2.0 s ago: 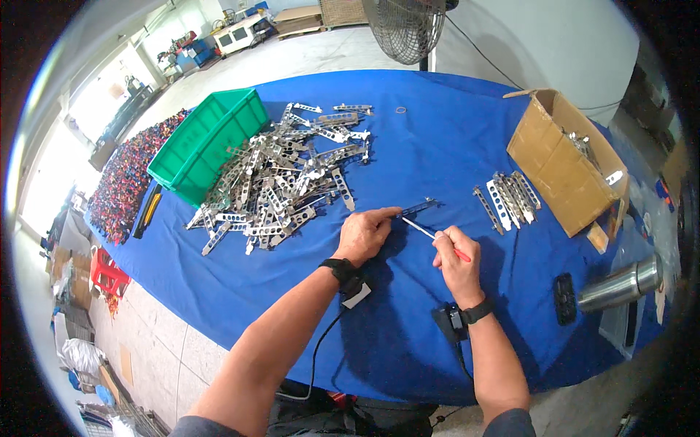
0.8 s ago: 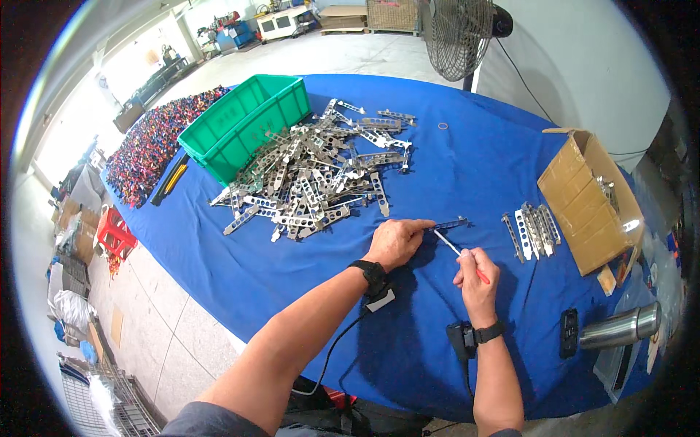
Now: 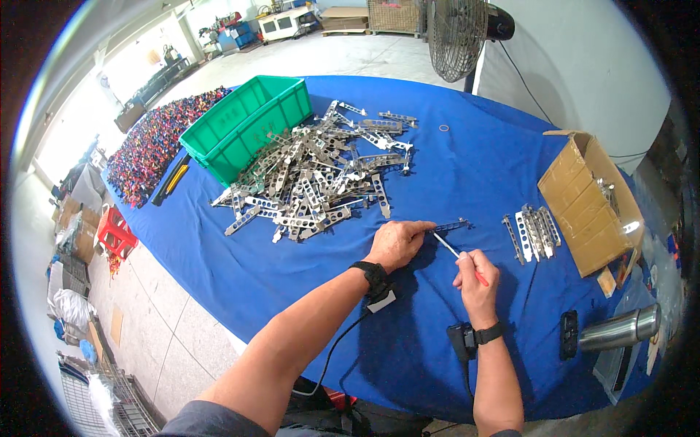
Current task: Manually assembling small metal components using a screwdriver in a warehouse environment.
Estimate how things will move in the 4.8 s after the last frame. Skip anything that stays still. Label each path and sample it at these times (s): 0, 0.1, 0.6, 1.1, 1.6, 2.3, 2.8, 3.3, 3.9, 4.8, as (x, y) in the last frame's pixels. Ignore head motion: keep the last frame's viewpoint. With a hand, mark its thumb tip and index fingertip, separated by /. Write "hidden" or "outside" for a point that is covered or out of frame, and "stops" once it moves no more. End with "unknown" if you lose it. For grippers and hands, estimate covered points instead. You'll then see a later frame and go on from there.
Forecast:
red-handled screwdriver: (460, 259) (462, 260) (463, 261) (480, 256) (521, 252) (489, 250) (482, 255) (480, 249) stops
perforated metal bracket: (451, 226) (451, 226) (452, 226) (460, 229) (515, 231) stops
perforated metal bracket: (381, 194) (381, 194) (381, 194) (381, 194) (376, 191) (417, 215) (429, 226) (437, 224) stops
left hand: (421, 233)/(431, 225) (421, 233)/(432, 225) (421, 232)/(433, 225) (425, 236)/(429, 226) (386, 210)/(385, 203) (395, 225)/(393, 219) (408, 227)/(409, 219) (414, 226)/(423, 220) stops
right hand: (464, 253)/(461, 268) (464, 253)/(463, 268) (464, 254)/(462, 269) (488, 250)/(482, 265) (525, 244)/(517, 258) (496, 245)/(490, 263) (488, 247)/(483, 266) (482, 247)/(478, 261) (479, 248)/(471, 242) (478, 250)/(470, 243)

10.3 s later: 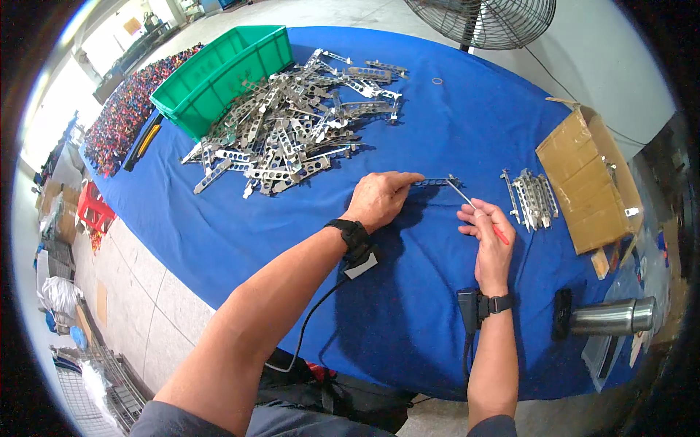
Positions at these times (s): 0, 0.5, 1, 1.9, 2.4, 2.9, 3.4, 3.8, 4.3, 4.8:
red-handled screwdriver: (479, 212) (479, 213) (477, 214) (474, 214) (470, 216) (472, 215) (473, 213) (473, 212) (471, 212) (462, 209)
left hand: (409, 183)/(420, 177) (410, 184)/(420, 177) (408, 185)/(420, 179) (410, 185)/(420, 177) (411, 184)/(421, 177) (408, 185)/(420, 178) (408, 185)/(418, 176) (406, 188)/(419, 179) (404, 188)/(417, 177) (394, 183)/(406, 173)

